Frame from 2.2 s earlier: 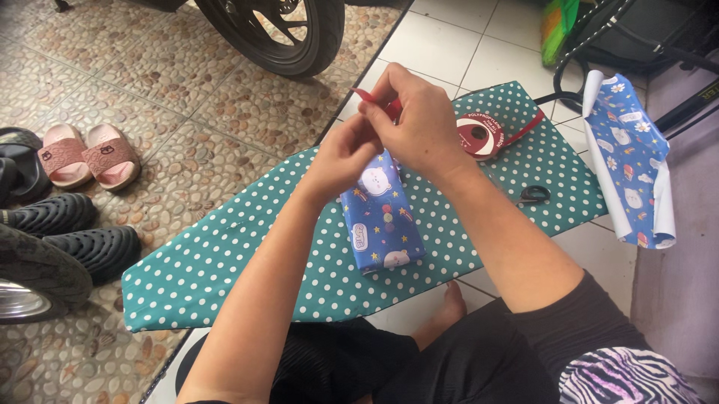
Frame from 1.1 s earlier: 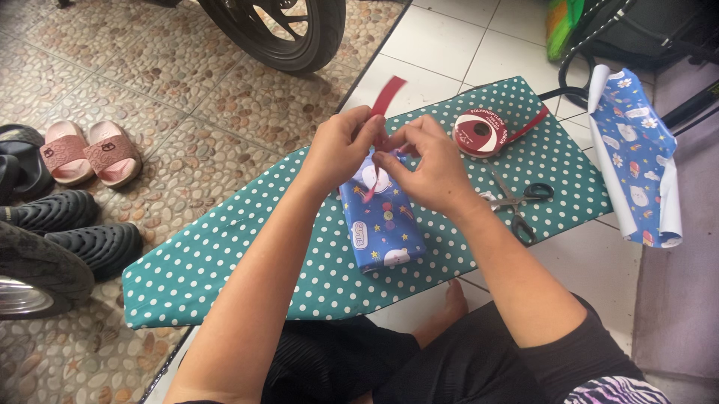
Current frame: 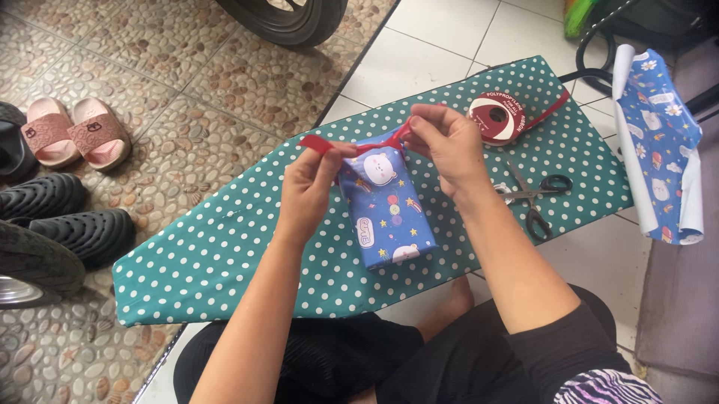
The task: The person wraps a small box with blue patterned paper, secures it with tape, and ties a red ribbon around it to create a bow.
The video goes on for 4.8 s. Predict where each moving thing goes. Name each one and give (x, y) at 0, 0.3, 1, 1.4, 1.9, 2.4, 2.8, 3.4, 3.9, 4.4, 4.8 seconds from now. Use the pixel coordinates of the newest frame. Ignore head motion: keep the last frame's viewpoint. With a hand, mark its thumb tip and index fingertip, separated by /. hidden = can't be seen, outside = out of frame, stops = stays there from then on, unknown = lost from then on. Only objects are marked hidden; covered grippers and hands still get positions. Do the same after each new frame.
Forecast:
cut length of red ribbon: (376, 145) (357, 162) (357, 162) (356, 161) (358, 162) (363, 165) (371, 160) (372, 158) (365, 171) stops
left hand: (333, 150)/(352, 154) (310, 166)/(329, 165) (312, 159)/(333, 169) (346, 174)/(338, 163) (352, 176)/(348, 159) (349, 182)/(349, 175) (348, 195)/(361, 175) (353, 185)/(361, 171) (351, 182)/(347, 174) (357, 173)/(353, 166) (356, 175)/(353, 168)
right hand: (416, 122)/(414, 113) (422, 127)/(431, 111) (386, 125)/(390, 123) (379, 146)/(383, 134) (381, 141)/(380, 129) (387, 133)/(391, 126) (384, 131)/(387, 124) (379, 145)/(382, 140) (380, 143)/(384, 140) stops

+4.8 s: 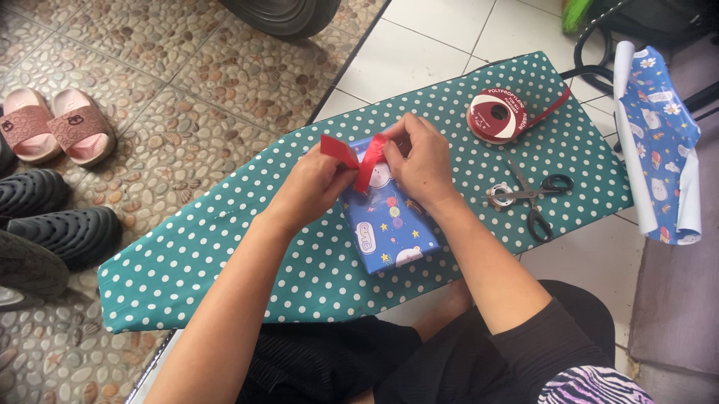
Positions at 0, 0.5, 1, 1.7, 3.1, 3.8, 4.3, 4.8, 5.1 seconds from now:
cut length of red ribbon: (364, 167) (364, 162) (376, 150) (374, 151) (372, 157) (378, 157) (378, 160) (381, 161) (375, 169)
left hand: (355, 174)/(352, 168) (356, 160)/(354, 152) (363, 144)/(356, 139) (356, 136)/(340, 115) (329, 172)/(338, 164) (347, 187)/(365, 171) (344, 184)/(364, 171) (344, 181)/(364, 170) (346, 178)/(364, 168)
right hand: (385, 140)/(389, 137) (383, 141)/(387, 138) (388, 131)/(401, 139) (397, 134)/(388, 135) (388, 141)/(393, 133) (387, 151)/(378, 120) (397, 147)/(391, 141) (390, 167)/(386, 166) (376, 167)/(373, 160)

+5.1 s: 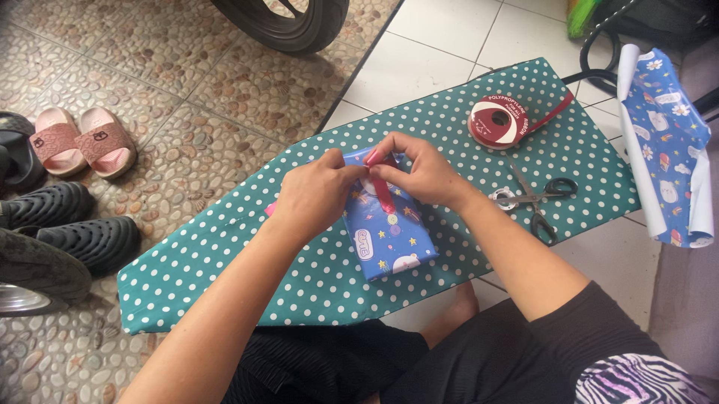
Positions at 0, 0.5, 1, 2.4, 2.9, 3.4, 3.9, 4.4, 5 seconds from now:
cut length of red ribbon: (375, 174) (357, 171) (355, 161) (366, 153) (370, 149) (361, 147) (362, 154) (367, 161) (379, 171)
left hand: (347, 183)/(365, 173) (340, 174)/(328, 172) (346, 157)/(353, 162) (373, 167)/(373, 146) (364, 151)/(371, 150) (364, 146)/(376, 146) (367, 159)/(372, 152) (372, 166)/(369, 154) (370, 159)/(369, 157)
right hand: (376, 171)/(373, 165) (373, 164)/(370, 158) (369, 165)/(368, 159) (376, 152)/(381, 146) (378, 153)/(375, 143) (376, 163)/(372, 154) (379, 169)/(381, 153) (378, 164)/(377, 143) (374, 150)/(373, 156)

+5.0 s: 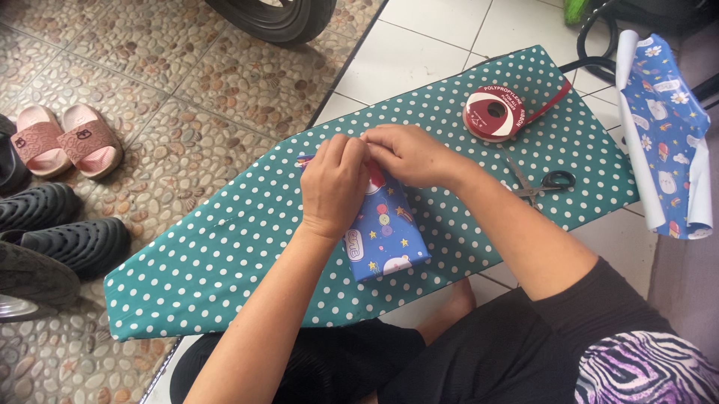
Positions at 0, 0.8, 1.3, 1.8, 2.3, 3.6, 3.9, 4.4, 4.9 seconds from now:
cut length of red ribbon: (372, 171) (355, 165) (359, 164) (355, 164) (358, 167) (365, 172) (359, 168) stops
left hand: (362, 158)/(361, 156) (361, 167)/(349, 156) (362, 166)/(354, 157) (356, 174)/(343, 168) (351, 175)/(345, 174) (373, 193)/(358, 180) (344, 155)/(348, 127) (346, 155)/(340, 151) (357, 173)/(357, 163)
right hand: (366, 149)/(365, 154) (363, 158)/(353, 155) (364, 153)/(352, 148) (363, 151)/(355, 148) (363, 152)/(357, 151) (369, 147)/(366, 135) (367, 177)/(373, 156) (374, 154)/(373, 148) (376, 153)/(373, 147)

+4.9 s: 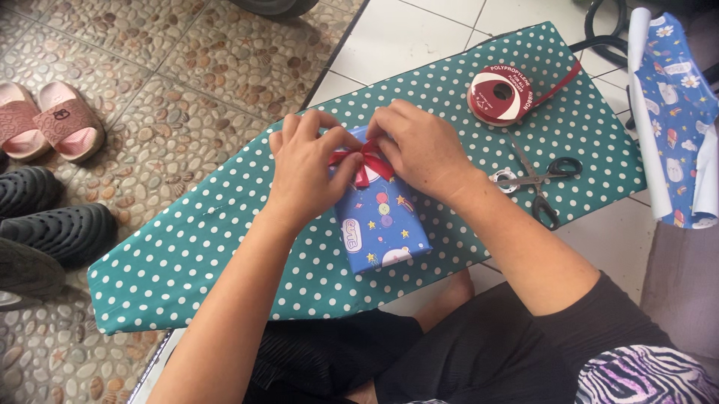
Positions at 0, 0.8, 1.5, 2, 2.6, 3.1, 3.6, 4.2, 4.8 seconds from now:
left hand: (357, 161)/(357, 150) (363, 171)/(352, 159) (349, 159)/(342, 154) (365, 162)/(350, 162) (362, 162)/(352, 166) (359, 161)/(351, 164) (358, 161)/(348, 165) (348, 163)/(360, 146) (353, 162)/(351, 148)
right hand: (377, 139)/(374, 134) (377, 148)/(364, 135) (354, 150)/(365, 147) (349, 141)/(361, 140) (346, 135)/(358, 136) (346, 139)/(357, 139) (343, 137)/(355, 137) (377, 149)/(365, 133) (361, 140)/(362, 118)

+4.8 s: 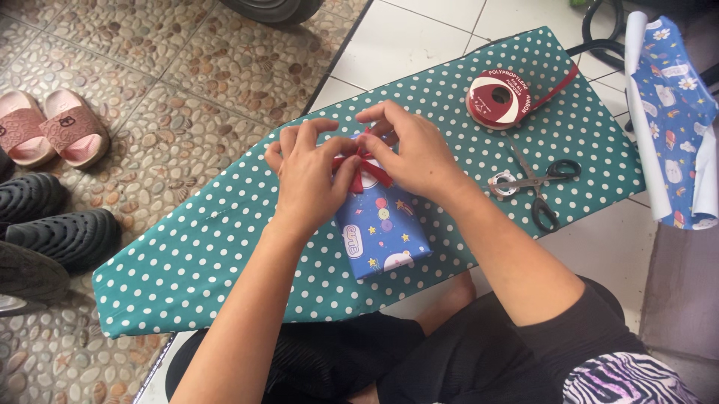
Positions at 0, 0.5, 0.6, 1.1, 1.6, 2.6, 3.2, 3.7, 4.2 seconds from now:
left hand: (355, 162)/(353, 149) (361, 153)/(355, 151) (361, 148)/(352, 149) (361, 148)/(350, 133) (359, 159)/(351, 144) (348, 177)/(353, 169) (371, 187)/(375, 165) (375, 206)/(375, 184) (363, 217)/(319, 190)
right hand: (363, 141)/(364, 119) (362, 137)/(361, 116) (364, 136)/(362, 116) (368, 135)/(378, 107) (366, 160)/(379, 135) (372, 179)/(374, 167) (402, 183)/(409, 163) (548, 200)/(569, 174) (394, 215)/(401, 180)

